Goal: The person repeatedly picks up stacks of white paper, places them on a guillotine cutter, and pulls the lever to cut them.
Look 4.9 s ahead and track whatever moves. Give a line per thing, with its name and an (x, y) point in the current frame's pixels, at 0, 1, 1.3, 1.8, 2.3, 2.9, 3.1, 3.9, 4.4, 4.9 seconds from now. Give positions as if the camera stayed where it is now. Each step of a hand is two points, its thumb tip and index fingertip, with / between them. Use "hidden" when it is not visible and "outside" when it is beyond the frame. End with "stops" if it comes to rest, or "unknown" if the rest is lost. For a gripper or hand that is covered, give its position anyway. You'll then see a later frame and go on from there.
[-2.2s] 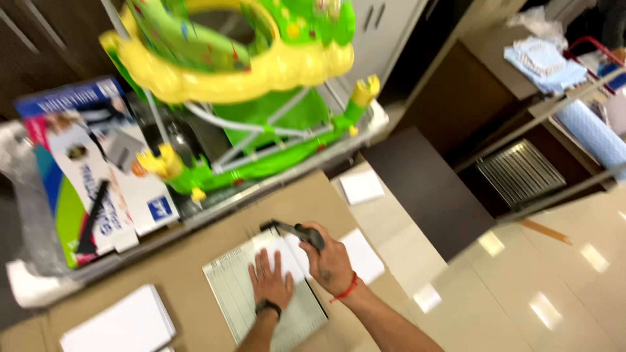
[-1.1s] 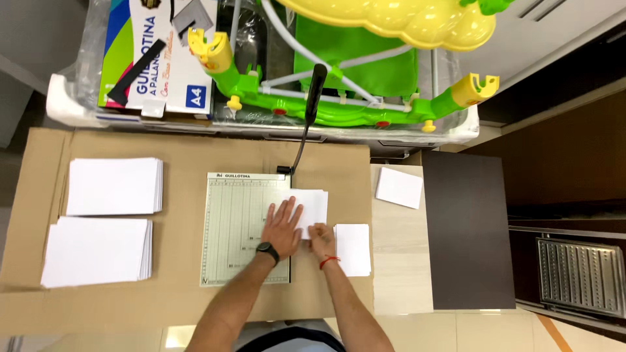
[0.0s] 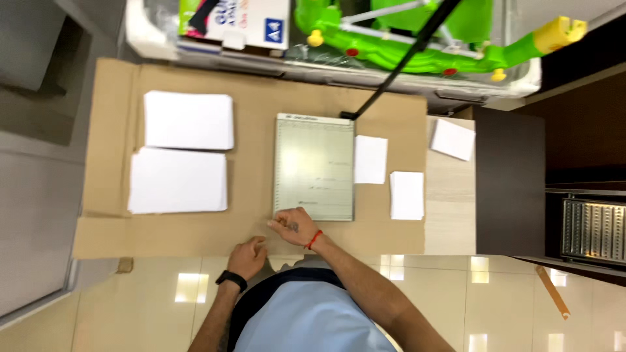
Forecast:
thin bunch of white paper sheets: hidden (182, 175) (182, 175) (182, 175) (176, 175) (180, 174) (179, 174) (176, 173) (167, 168) (284, 200)
left hand: (268, 245)/(267, 237) (190, 271)/(190, 266) (191, 264)/(192, 258) (192, 265)/(192, 259) (193, 265)/(194, 259) (193, 265)/(193, 260) (193, 265)/(193, 259) (194, 267)/(194, 261) (182, 257)/(183, 249) (243, 197)/(243, 176)
right hand: (269, 220)/(278, 227) (221, 210)/(209, 187) (217, 209)/(210, 188) (213, 211)/(209, 184) (210, 204)/(206, 189) (214, 209)/(208, 188) (212, 209)/(207, 188) (211, 206)/(207, 188) (204, 175)/(201, 176) (332, 201)/(328, 197)

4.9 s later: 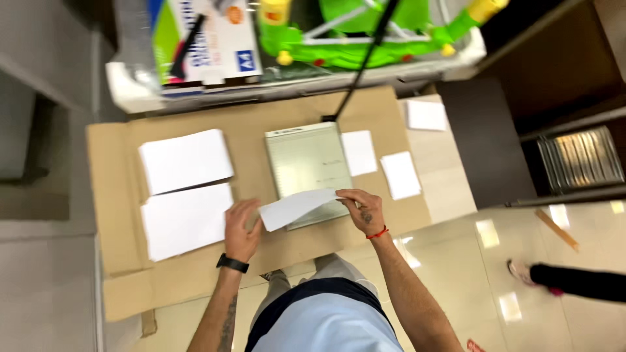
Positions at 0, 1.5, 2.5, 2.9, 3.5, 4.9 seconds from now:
thin bunch of white paper sheets: (298, 207) (345, 162) (346, 160) (346, 160) (346, 160) (343, 155)
left hand: (258, 217)/(254, 198) (319, 158)/(313, 141) (327, 160)/(321, 144) (327, 160)/(321, 144) (327, 161)/(322, 144) (338, 165)/(330, 146)
right hand: (340, 198)/(336, 194) (363, 169)/(364, 170) (366, 164)/(367, 165) (366, 165)/(367, 166) (366, 165)/(367, 166) (382, 153)/(382, 150)

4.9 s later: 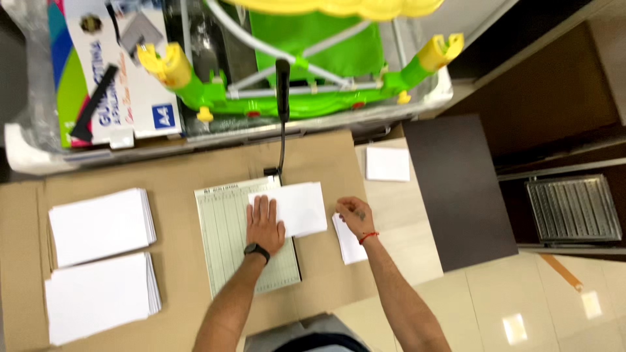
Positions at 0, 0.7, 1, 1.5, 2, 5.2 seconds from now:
black guillotine cutter lever: (283, 115) (292, 207) (298, 235) (292, 186) (291, 141) (291, 141)
thin bunch of white paper sheets: (289, 210) (285, 210) (278, 210) (279, 207) (276, 208) (282, 222)
left hand: (283, 221)/(274, 199) (282, 215)/(278, 191) (284, 219)/(279, 196) (282, 215)/(277, 193) (280, 217)/(275, 195) outside
right hand: (335, 206)/(336, 201) (301, 245)/(302, 235) (304, 309)/(314, 294) (293, 197)/(305, 182) (296, 200)/(303, 197) unknown

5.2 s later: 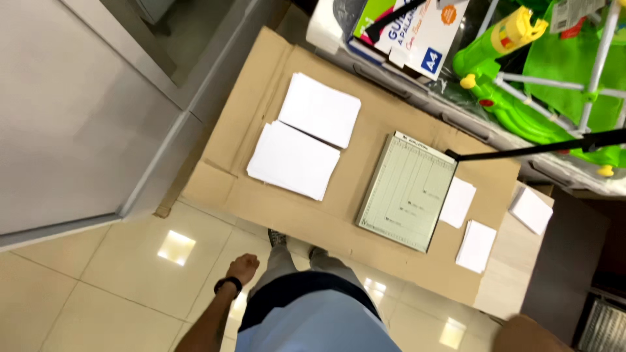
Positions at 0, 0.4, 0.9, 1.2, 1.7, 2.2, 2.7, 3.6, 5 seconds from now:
thin bunch of white paper sheets: (294, 159) (294, 159) (301, 157) (300, 156) (300, 156) (299, 156) (299, 155) (301, 155) (438, 225)
left hand: (260, 260)/(259, 258) (264, 258)/(261, 255) (261, 256)/(259, 252) (266, 254)/(264, 249) (267, 255)/(265, 250) (266, 256)/(264, 250) (266, 257)/(264, 252) (270, 251)/(268, 244) (412, 215)/(413, 212)

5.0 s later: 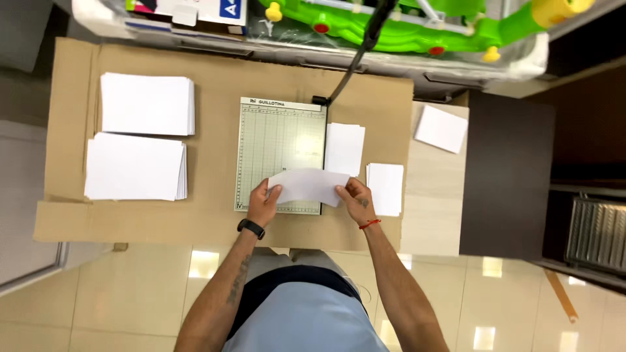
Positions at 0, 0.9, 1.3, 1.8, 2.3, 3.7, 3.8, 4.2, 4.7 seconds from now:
black guillotine cutter lever: (364, 47) (364, 47) (364, 47) (364, 47) (364, 47) (365, 47) (358, 72) (331, 176) (346, 155)
thin bunch of white paper sheets: (308, 186) (329, 152) (330, 150) (329, 150) (329, 150) (332, 142) (330, 145) (329, 145) (324, 143)
left hand: (279, 184)/(284, 179) (301, 142)/(298, 124) (300, 142)/(297, 123) (299, 142)/(301, 124) (300, 142)/(305, 127) (320, 146)/(317, 118) (320, 147)/(320, 119) (320, 156)/(321, 130) (318, 154)/(318, 129)
right hand: (334, 187)/(335, 186) (352, 150)/(353, 152) (352, 146)/(352, 148) (351, 146)/(352, 150) (351, 145)/(352, 147) (354, 30)/outside (352, 69)/(372, 54) (319, 246)/(331, 242) (347, 195)/(363, 186)

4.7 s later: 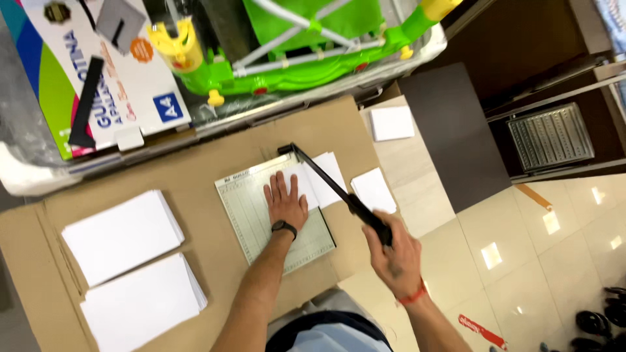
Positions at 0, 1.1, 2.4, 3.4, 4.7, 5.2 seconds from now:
black guillotine cutter lever: (342, 194) (316, 97) stops
thin bunch of white paper sheets: (305, 184) (311, 187) (326, 175) stops
left hand: (305, 196)/(294, 174) (315, 194)/(302, 176) (288, 293)/(284, 284) (225, 346)/(223, 333) (231, 338)/(228, 326) (232, 339)/(229, 326)
right hand: (364, 230)/(372, 214) (320, 197)/(319, 197) (263, 284)/(275, 276) (205, 298)/(188, 282) (196, 292)/(173, 279) (198, 296)/(173, 276)

